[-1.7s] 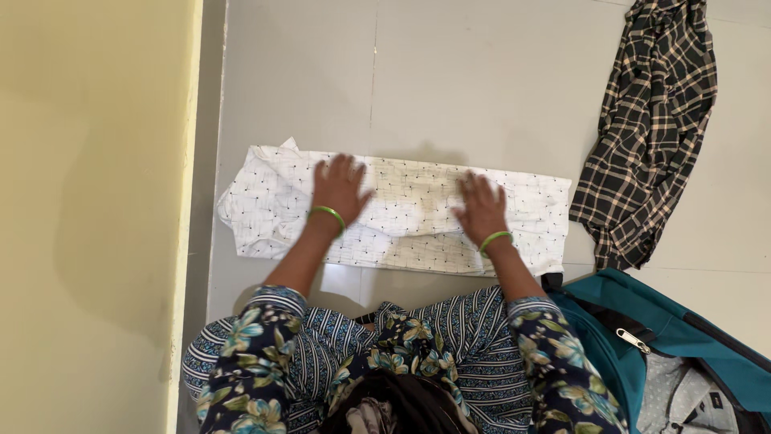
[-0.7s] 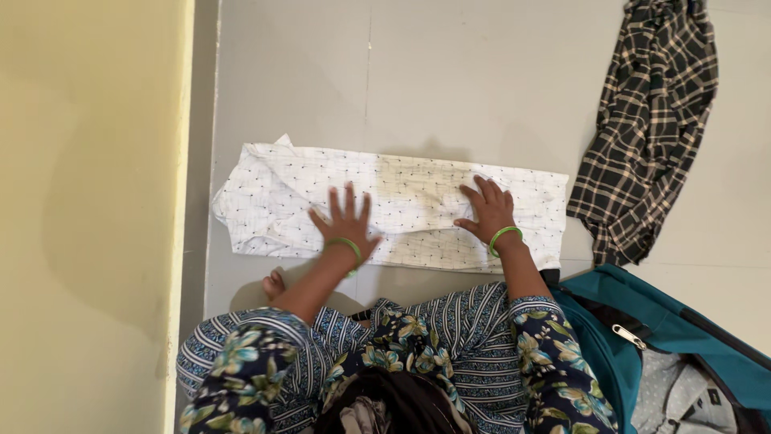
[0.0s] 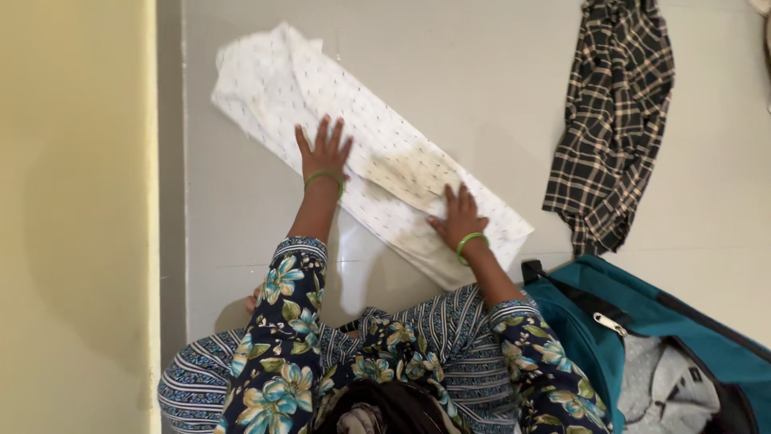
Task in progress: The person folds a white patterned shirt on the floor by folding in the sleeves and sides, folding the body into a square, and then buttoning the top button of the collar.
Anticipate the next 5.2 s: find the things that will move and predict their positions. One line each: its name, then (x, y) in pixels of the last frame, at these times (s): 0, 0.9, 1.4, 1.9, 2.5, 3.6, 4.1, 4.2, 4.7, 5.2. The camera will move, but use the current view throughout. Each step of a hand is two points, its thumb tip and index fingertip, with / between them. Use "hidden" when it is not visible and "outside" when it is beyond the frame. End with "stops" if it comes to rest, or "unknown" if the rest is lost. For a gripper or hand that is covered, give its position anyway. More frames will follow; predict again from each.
white patterned shirt: (367, 157) (362, 116) (374, 124) (376, 131) (376, 131) (379, 134) (375, 144) (374, 139) (375, 137) (374, 129)
left hand: (348, 178)/(352, 137) (383, 216)/(378, 175) (358, 209)/(363, 204) (285, 196)/(288, 194) (256, 222)/(228, 224) (381, 271)/(379, 255) (378, 268)/(385, 258) (379, 271)/(388, 254) (370, 268)/(377, 262) (368, 272)/(376, 260)
right hand: (427, 219)/(449, 185) (431, 238)/(423, 211) (405, 257)/(401, 224) (409, 262)/(404, 230) (410, 266)/(400, 242) (410, 259)/(400, 247) (410, 260)/(400, 247) (403, 265)/(392, 252) (413, 255)/(402, 238) (416, 244)/(416, 231)

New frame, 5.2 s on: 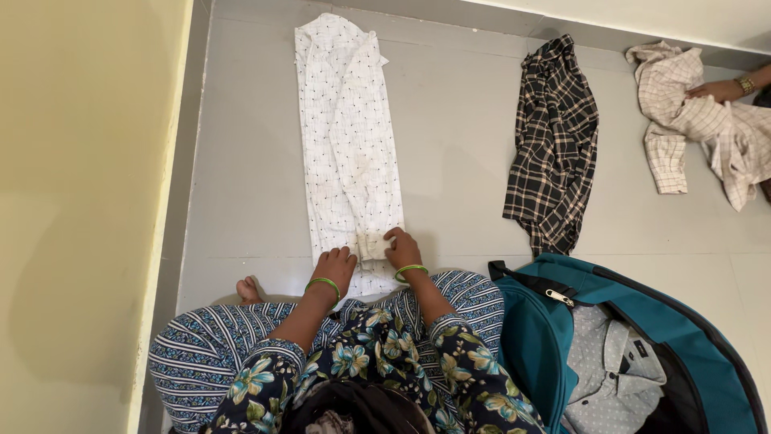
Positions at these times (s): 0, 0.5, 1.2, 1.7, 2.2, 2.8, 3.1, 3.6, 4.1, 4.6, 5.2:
white patterned shirt: (349, 147) (349, 146) (348, 145) (348, 145) (347, 151) (343, 173) stops
left hand: (342, 273)/(350, 262) (342, 273)/(349, 262) (343, 300)/(352, 251) (335, 298)/(352, 249) (338, 271)/(350, 251) (323, 238)/(320, 217) (317, 233)/(285, 224) (322, 253)/(304, 249) (322, 246)/(303, 237) (331, 242)/(328, 232) (351, 275)/(340, 237)
right hand: (388, 251)/(388, 239) (390, 254)/(388, 240) (373, 279)/(365, 240) (381, 290)/(362, 241) (380, 264)/(364, 244) (393, 238)/(392, 216) (394, 244)/(405, 230) (385, 256)/(392, 249) (393, 249)/(400, 244) (362, 256)/(365, 231) (350, 281)/(353, 236)

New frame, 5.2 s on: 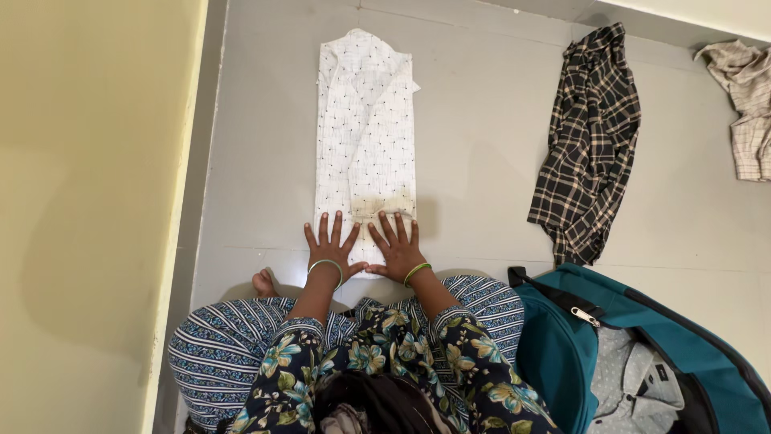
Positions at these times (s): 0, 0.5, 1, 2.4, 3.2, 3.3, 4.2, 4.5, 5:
white patterned shirt: (365, 157) (365, 157) (365, 157) (367, 191) (367, 190) stops
left hand: (367, 264)/(357, 224) (366, 258)/(363, 227) (369, 255)/(374, 230) (329, 229)/(318, 210) (332, 233)/(316, 212) (332, 231)/(317, 208) (362, 251)/(354, 212) (332, 228)/(305, 200) (365, 247)/(360, 212)
right hand: (365, 270)/(371, 224) (368, 281)/(373, 235) (371, 289)/(372, 242) (421, 233)/(429, 214) (417, 237)/(422, 215) (419, 234)/(423, 213) (372, 250)/(385, 210) (396, 227)/(421, 200) (362, 258)/(367, 219)

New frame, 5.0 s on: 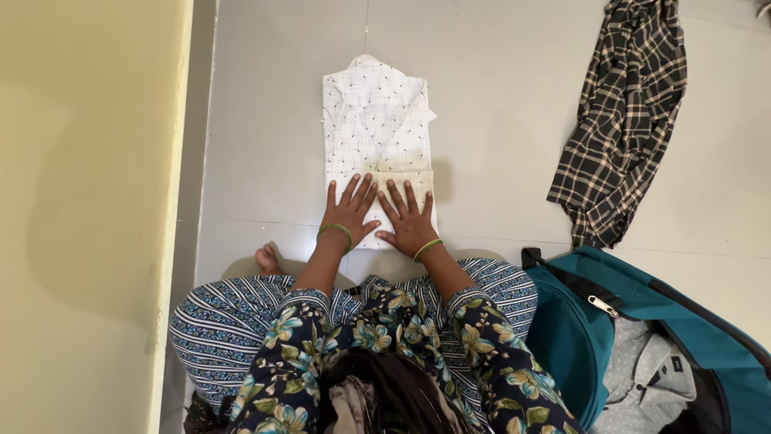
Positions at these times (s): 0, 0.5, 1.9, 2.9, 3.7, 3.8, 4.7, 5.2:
white patterned shirt: (378, 157) (378, 157) (393, 207) (390, 191) (392, 191) (395, 187) (392, 183) (391, 181)
left hand: (379, 223)/(374, 186) (348, 197)/(327, 164) (356, 197)/(337, 175) (347, 210)/(341, 174) (365, 202)/(344, 192) (372, 197)/(354, 183) (358, 210)/(359, 199) (352, 226)/(345, 215)
right hand: (375, 234)/(381, 193) (375, 247)/(377, 202) (442, 189)/(448, 174) (425, 204)/(440, 172) (373, 244)/(381, 193) (368, 249)/(377, 195) (420, 211)/(430, 208) (400, 229)/(408, 204)

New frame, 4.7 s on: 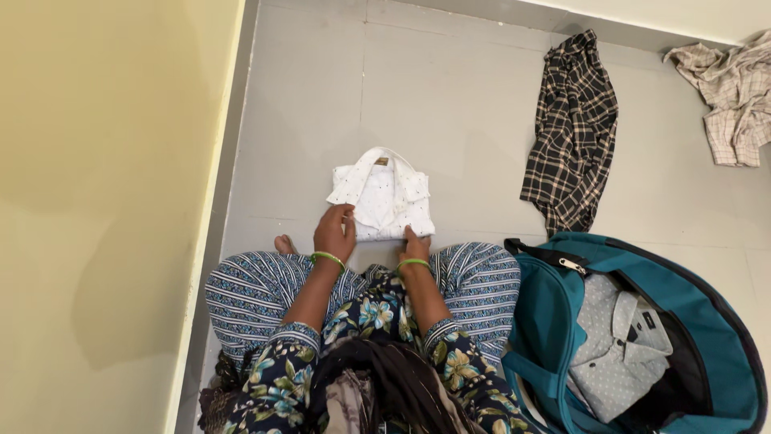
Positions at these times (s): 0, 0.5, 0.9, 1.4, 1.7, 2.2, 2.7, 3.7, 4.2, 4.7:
white patterned shirt: (381, 200) (381, 202) (368, 211) (372, 215) (379, 214) (373, 214) (376, 214) (380, 225) stops
left hand: (351, 218)/(351, 209) (348, 244)/(341, 237) (352, 226)/(341, 221) (362, 216)/(359, 212) (354, 204)/(350, 208) (346, 200)/(340, 197) (334, 195)/(322, 186) (393, 201)/(389, 199) (379, 193)/(371, 188) (354, 187)/(352, 183)
right hand: (408, 229)/(418, 229) (391, 245)/(397, 223) (385, 267)/(386, 237) (391, 274)/(383, 246) (393, 230)/(406, 227) (396, 194)/(402, 182) (421, 219)/(419, 199) (410, 213)/(406, 209) (412, 218)/(411, 205) (409, 227)/(411, 214)

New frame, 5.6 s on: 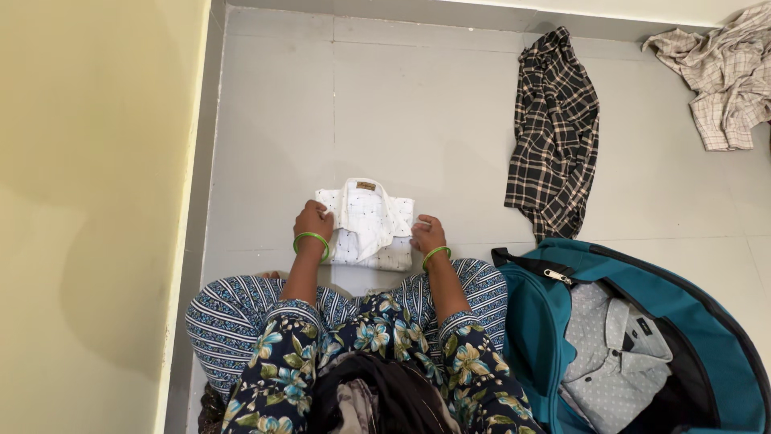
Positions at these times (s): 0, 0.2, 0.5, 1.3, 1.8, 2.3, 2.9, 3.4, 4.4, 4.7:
left hand: (331, 214)/(323, 211) (338, 238)/(337, 239) (349, 234)/(349, 231) (370, 234)/(364, 237) (375, 243)/(372, 243) (375, 245)/(373, 244) (372, 242)/(369, 243) (370, 249)/(370, 244) stops
right hand: (413, 230)/(420, 218) (412, 233)/(422, 224) (389, 243)/(402, 240) (383, 246)/(384, 244) (382, 247)/(385, 245) stops

